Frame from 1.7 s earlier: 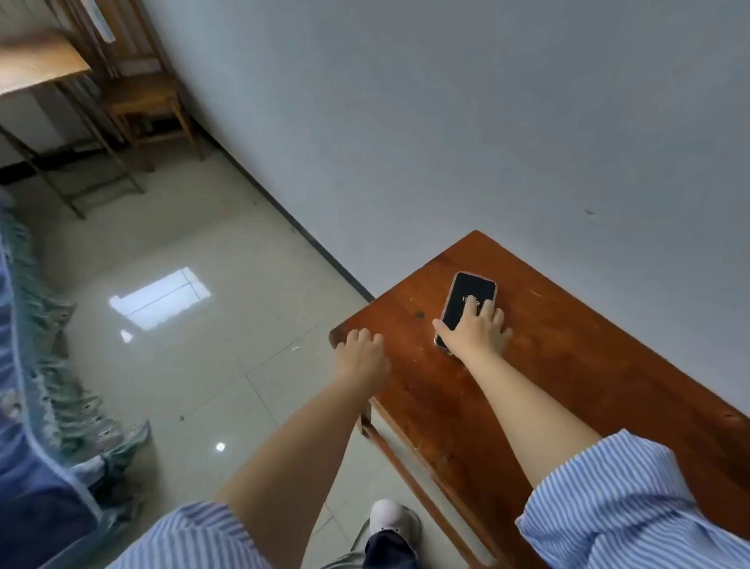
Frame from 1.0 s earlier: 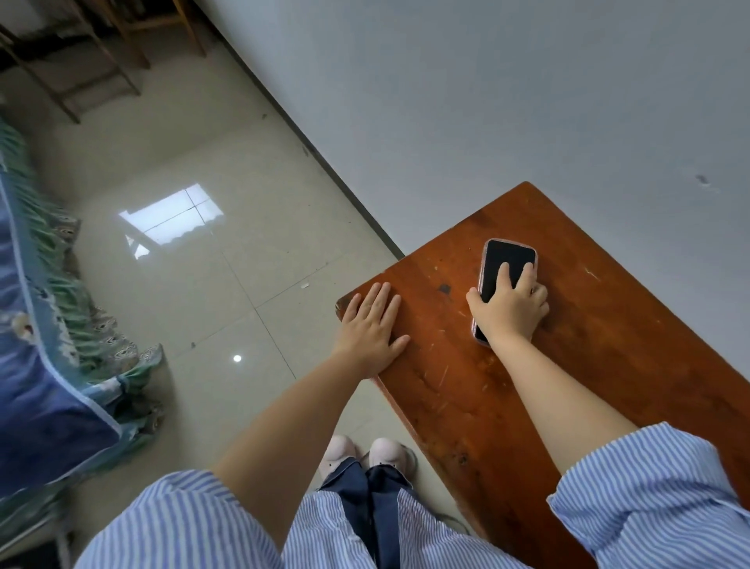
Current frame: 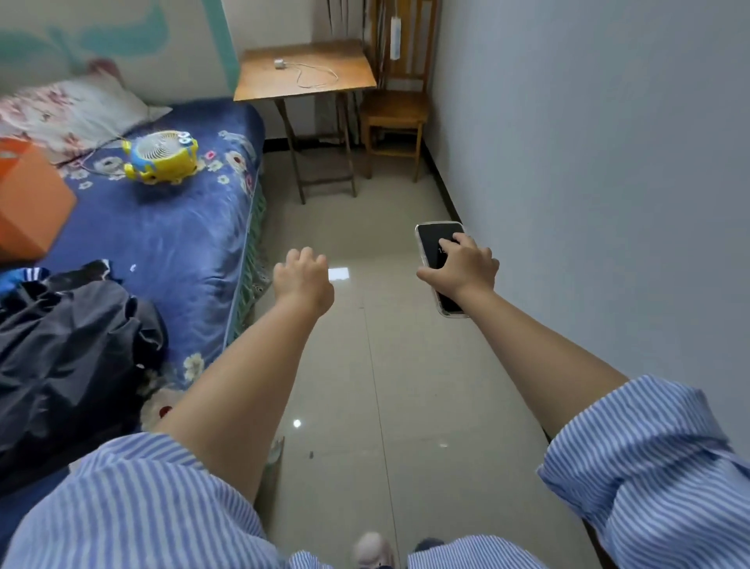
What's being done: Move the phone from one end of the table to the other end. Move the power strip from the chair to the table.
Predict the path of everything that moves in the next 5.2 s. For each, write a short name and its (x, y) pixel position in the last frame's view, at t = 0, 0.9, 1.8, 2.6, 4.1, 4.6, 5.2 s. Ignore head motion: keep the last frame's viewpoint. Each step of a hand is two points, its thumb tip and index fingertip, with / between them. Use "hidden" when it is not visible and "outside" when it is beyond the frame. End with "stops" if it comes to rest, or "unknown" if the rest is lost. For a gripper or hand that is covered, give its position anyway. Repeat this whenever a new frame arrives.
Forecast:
black phone in clear case: (445, 266) (364, 74) (381, 20) (354, 37) (271, 79) stops
left hand: (314, 278)/(314, 269) (296, 81)/(291, 78) (336, 29)/(334, 31) (322, 47)/(319, 50) (280, 89)/(269, 89) (316, 33)/(312, 31) (381, 6)/(378, 5)
right hand: (421, 269)/(439, 252) (351, 74)/(360, 63) (371, 18)/(380, 12) (346, 36)/(350, 33) (284, 76)/(279, 75) (330, 21)/(328, 19) outside

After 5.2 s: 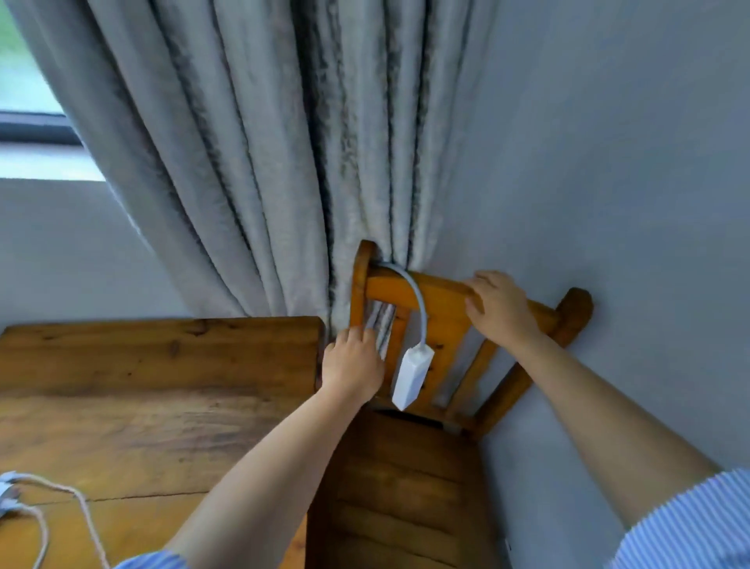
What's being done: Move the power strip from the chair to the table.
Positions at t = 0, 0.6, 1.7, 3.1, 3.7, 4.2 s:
white power strip: (411, 377) (415, 375) (243, 439) outside (159, 465) (181, 394)
left hand: (376, 350)/(368, 326) (424, 311)/(423, 322) (272, 321)/(279, 338) outside/(113, 533) (135, 487)/(151, 451) (170, 409)/(184, 374)
right hand: (467, 299)/(466, 280) (457, 293)/(454, 277) (343, 305)/(339, 265) (158, 555)/outside (257, 465)/(265, 457) (271, 394)/(276, 383)

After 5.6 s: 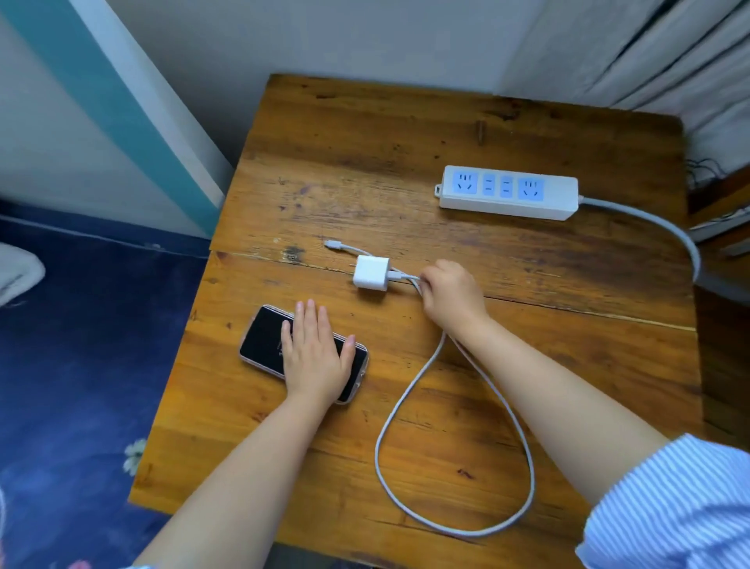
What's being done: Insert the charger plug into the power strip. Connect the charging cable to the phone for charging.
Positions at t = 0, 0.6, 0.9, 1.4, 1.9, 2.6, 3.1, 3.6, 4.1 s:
white charger plug: (371, 272) (437, 284) (532, 239) (542, 180) (520, 178) hidden hidden (515, 170) (516, 175)
white charging cable: (451, 530) (458, 543) (487, 360) (482, 307) (482, 307) (482, 307) (482, 307) (482, 307) (506, 349)
left hand: (348, 330)/(315, 299) (349, 328)/(316, 299) (383, 268)/(355, 238) (439, 235)/(409, 208) (439, 234)/(409, 208) (438, 234)/(407, 207) (437, 236)/(406, 210) (433, 230)/(416, 213) (484, 328)/(456, 311)
right hand: (427, 278)/(425, 282) (431, 302)/(443, 266) (515, 258)/(533, 221) (538, 190)/(541, 161) (526, 181)/(522, 169) (519, 177)/(508, 167) (516, 186)/(507, 172) (505, 177)/(499, 143) (506, 375)/(508, 359)

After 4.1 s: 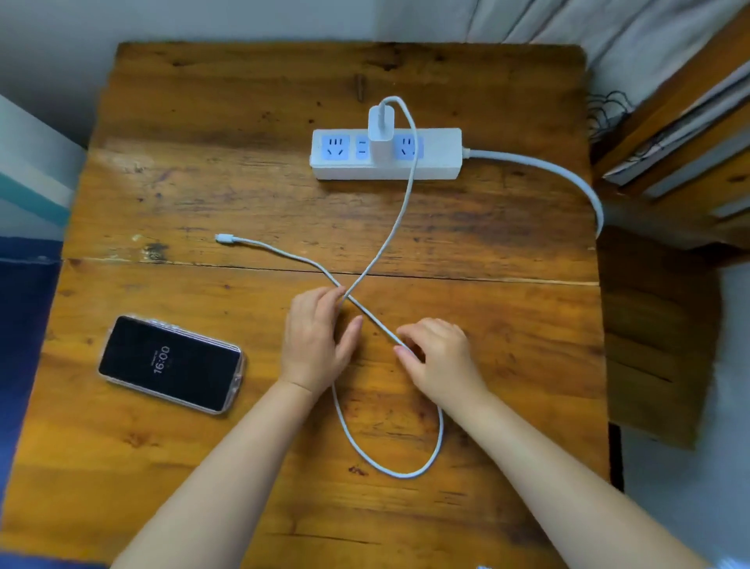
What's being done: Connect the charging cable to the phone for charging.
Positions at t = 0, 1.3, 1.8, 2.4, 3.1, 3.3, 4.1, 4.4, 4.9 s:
black phone in clear case: (171, 364) (171, 364) (170, 362) (183, 369) (192, 382) (194, 385) (198, 381) (187, 351) (171, 334)
white charging cable: (387, 332) (452, 496) (416, 522) (413, 402) (401, 415) (407, 413) (426, 407) (429, 389) (409, 374)
left hand: (360, 311)/(338, 295) (327, 341)/(332, 310) (209, 401)/(241, 327) (192, 424)/(205, 330) (200, 436)/(210, 343) (202, 437)/(214, 345) (224, 424)/(240, 335) (231, 384)/(244, 301) (219, 366)/(232, 282)
right hand: (396, 359)/(397, 342) (466, 318)/(460, 294) (384, 348)/(375, 342) (265, 384)/(257, 380) (258, 387)/(254, 387) (270, 393)/(263, 394) (278, 400)/(273, 398) (311, 364)/(300, 354) (319, 354)/(303, 333)

